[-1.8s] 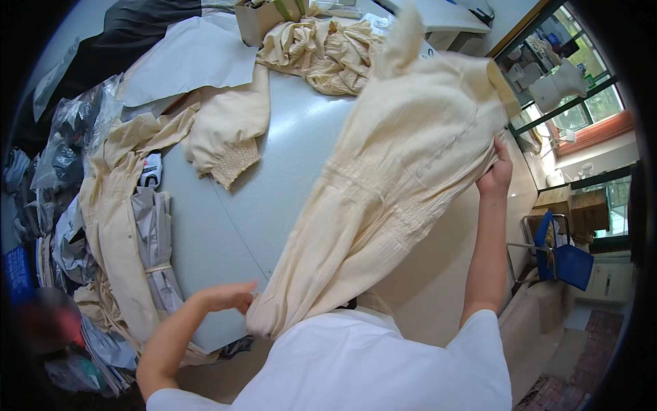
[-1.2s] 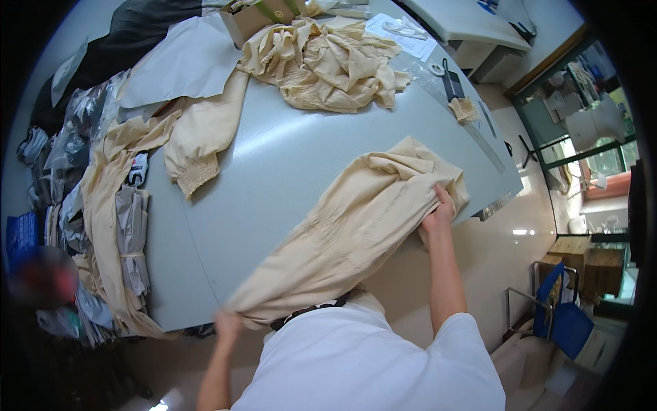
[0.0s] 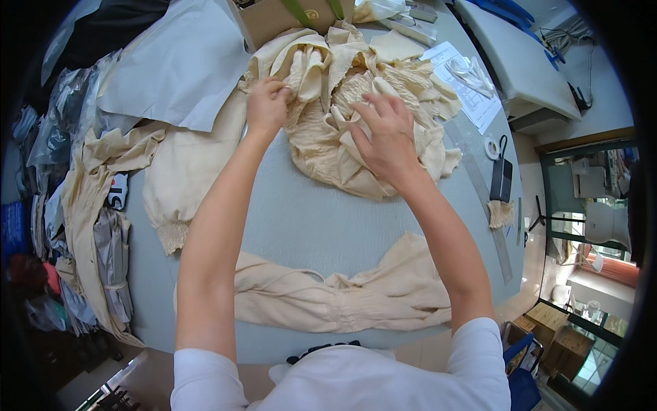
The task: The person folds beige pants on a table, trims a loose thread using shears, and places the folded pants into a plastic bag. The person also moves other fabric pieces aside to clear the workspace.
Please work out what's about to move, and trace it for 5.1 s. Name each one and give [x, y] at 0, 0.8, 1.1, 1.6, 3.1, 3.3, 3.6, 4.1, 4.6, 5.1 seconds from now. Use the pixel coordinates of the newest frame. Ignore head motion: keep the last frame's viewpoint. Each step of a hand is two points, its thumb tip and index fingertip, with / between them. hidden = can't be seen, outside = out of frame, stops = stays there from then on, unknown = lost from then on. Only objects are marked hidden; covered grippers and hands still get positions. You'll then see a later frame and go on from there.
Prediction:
beige sleeve piece with smocked cuff: [300, 67] [282, 97] [274, 122] [275, 164] [73, 204] [68, 209] [105, 214] [102, 123] [179, 182] [163, 165]
beige fabric panel with smocked cuff: [347, 82] [347, 82] [308, 146] [324, 228] [266, 240] [322, 176] [324, 186] [324, 188] [324, 215] [136, 233]
left hand: [283, 90]/[275, 81] [232, 129]/[241, 132] [232, 178]/[230, 167] [244, 298]/[244, 287] [45, 243]/[44, 229] [40, 247]/[37, 231] [61, 254]/[57, 245] [70, 225]/[66, 217] [163, 241]/[162, 218] [147, 211]/[145, 202]
right hand: [360, 127]/[362, 108] [357, 132]/[366, 116] [339, 147]/[335, 143] [401, 242]/[394, 228] [283, 205]/[281, 193] [385, 118]/[360, 117] [371, 202]/[372, 207] [384, 216]/[374, 211] [400, 240]/[392, 216] [130, 305]/[111, 270]

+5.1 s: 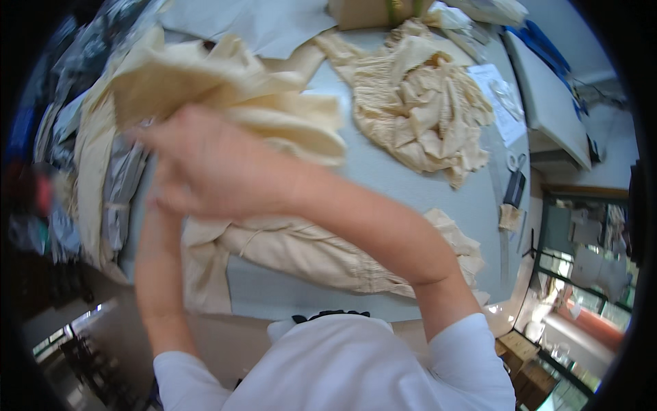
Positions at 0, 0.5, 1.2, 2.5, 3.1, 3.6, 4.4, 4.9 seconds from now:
beige sleeve piece with smocked cuff: [216, 91] [205, 72] stops
beige fabric panel with smocked cuff: [236, 98] [244, 124] [194, 133] stops
crumpled bunch of beige fabric pieces: [426, 108] [430, 93] [432, 102] [424, 99] [442, 103] stops
left hand: [192, 123]/[189, 117] [264, 142]/[263, 112] [332, 139]/[328, 119] [351, 149]/[345, 150] [279, 226]/[274, 204] [227, 221]/[223, 200] [84, 224]/[80, 215] [210, 223]/[209, 208]
right hand: [171, 192]/[163, 144] [419, 81]/[425, 68] [415, 103]/[424, 89] [396, 139]/[394, 123] [435, 210]/[440, 194] [443, 255]/[453, 244] [476, 282]/[476, 284] [439, 311]/[435, 315]

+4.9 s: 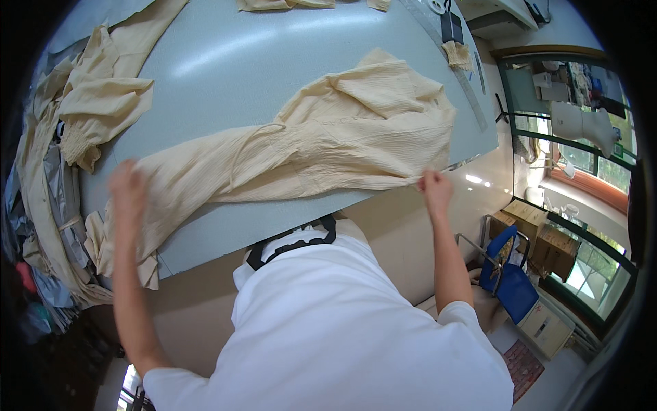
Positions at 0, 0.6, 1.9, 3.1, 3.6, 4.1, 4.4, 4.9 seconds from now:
beige jumpsuit-style pants with smocked waist: [287, 156] [296, 156] [367, 179] hidden [248, 404] hidden hidden [266, 111]
left hand: [136, 179]/[131, 165] [249, 201]/[242, 201] [398, 148]/[399, 141] unknown
right hand: [423, 168]/[421, 176] [419, 173]/[416, 181] [434, 208]/[430, 205] unknown

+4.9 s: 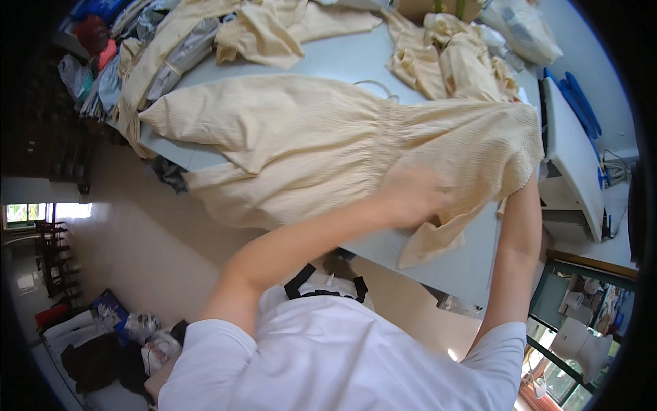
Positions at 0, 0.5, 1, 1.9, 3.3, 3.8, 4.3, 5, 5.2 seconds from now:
beige jumpsuit-style pants with smocked waist: [359, 144] [357, 170] [377, 156] [350, 153] [340, 125] [215, 107] [318, 129] [351, 134] [334, 127]
left hand: [426, 197]/[425, 187] [271, 110]/[258, 93] [246, 130]/[247, 134] [185, 91]/[184, 87] [132, 66]/[137, 57] unknown
right hand: [536, 119]/[528, 112] [437, 175]/[447, 163] [463, 192]/[476, 183] [429, 249]/[438, 243] unknown

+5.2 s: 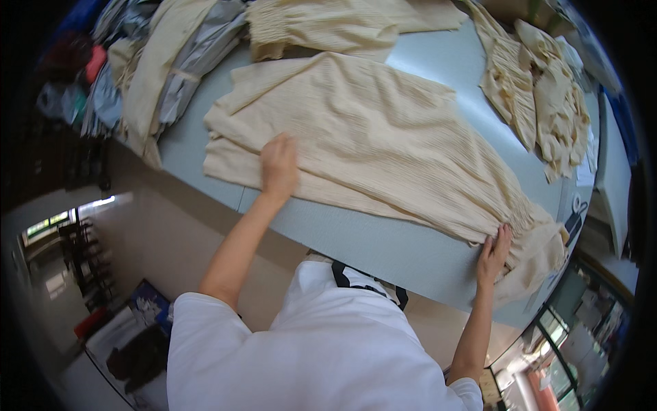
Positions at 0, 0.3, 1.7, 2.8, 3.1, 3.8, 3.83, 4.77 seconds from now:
beige jumpsuit-style pants with smocked waist: [395, 149] [369, 149] [348, 150] [347, 157] [351, 153] [395, 148] [396, 142] [376, 197]
left hand: [296, 152]/[296, 140] [214, 163]/[209, 159] [208, 168]/[210, 168] [170, 138]/[176, 135] [218, 172]/[216, 172] [152, 41]/[156, 39] [149, 22]/[154, 21] [183, 156]/[176, 147]
right hand: [491, 237]/[502, 226] [493, 238]/[503, 228] [480, 229]/[482, 215] [481, 235]/[486, 218] [479, 237]/[483, 219] [493, 230]/[497, 214] [502, 230]/[506, 213] [453, 282]/[460, 266]

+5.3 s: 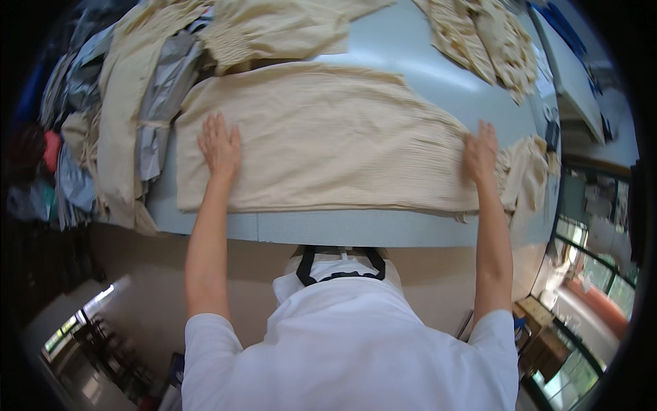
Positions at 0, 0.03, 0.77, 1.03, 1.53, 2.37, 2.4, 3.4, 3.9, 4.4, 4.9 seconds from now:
beige jumpsuit-style pants with smocked waist: [354, 144] [347, 138] [403, 164] [421, 168] [489, 184] [486, 188] [483, 188] [434, 169] [454, 171] [354, 161] [360, 164]
left hand: [235, 135]/[221, 118] [234, 138]/[220, 120] [205, 188]/[191, 176] [333, 161]/[328, 137] [462, 189]/[468, 168] [476, 183]/[483, 165] [475, 183]/[483, 165] [478, 192]/[483, 173] [504, 198]/[501, 179] [257, 157]/[277, 157] [248, 143]/[248, 144]
right hand: [471, 138]/[478, 125] [471, 140]/[479, 126] [455, 210]/[465, 196] [513, 224]/[528, 225] [565, 233]/[562, 223] [542, 217]/[536, 213] [537, 220]/[532, 218] [535, 225]/[530, 225] [587, 233]/[587, 218] [408, 225]/[409, 206] [434, 208]/[437, 198]

